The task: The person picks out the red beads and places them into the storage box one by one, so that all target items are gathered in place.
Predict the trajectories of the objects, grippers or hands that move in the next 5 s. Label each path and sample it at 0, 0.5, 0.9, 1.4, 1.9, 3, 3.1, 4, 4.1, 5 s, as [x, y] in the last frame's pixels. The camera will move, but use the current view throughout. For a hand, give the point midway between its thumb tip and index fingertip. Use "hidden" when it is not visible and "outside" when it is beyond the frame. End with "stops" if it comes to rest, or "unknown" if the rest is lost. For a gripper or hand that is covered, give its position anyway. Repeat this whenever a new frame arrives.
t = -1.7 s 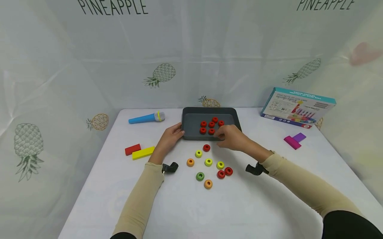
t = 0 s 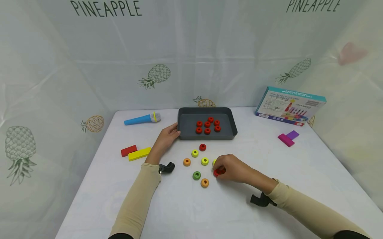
red bead: [217, 173] [217, 169] [216, 164] [215, 149] [219, 136] [222, 132] stops
right hand: [216, 177] [216, 172] [217, 167] [215, 152] [220, 137] [224, 132] [224, 132] [224, 131] [225, 131] [222, 159]

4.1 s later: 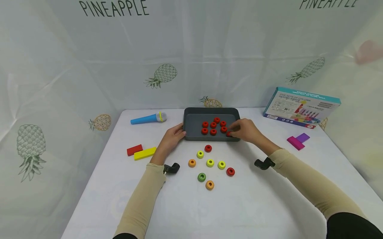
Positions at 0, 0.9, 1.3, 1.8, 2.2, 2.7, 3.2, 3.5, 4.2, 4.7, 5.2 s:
red bead: [230, 171] [230, 171] [230, 171] [231, 171] [231, 170] [227, 164] [220, 151] [215, 145] [203, 134] [199, 132] [196, 129]
right hand: [232, 133] [229, 161] [228, 171] [229, 175] [230, 175] [226, 168] [219, 155] [214, 149] [205, 136] [199, 132] [195, 128]

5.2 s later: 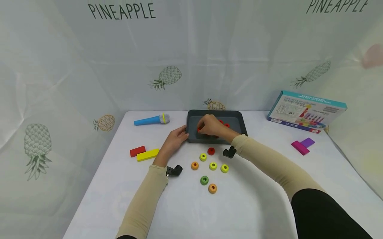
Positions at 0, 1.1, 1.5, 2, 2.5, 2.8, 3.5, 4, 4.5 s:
right hand: [198, 130] [196, 133] [196, 133] [198, 133] [203, 138] [207, 141] [213, 149] [214, 151] [212, 153]

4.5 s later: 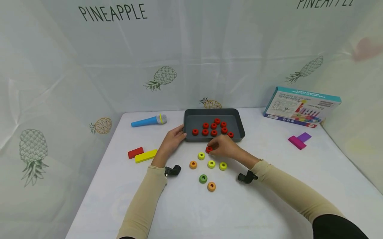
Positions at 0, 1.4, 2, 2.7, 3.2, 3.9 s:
red bead: [209, 149] [202, 137] [198, 129] [194, 125] stops
right hand: [209, 152] [202, 139] [199, 130] [195, 124] stops

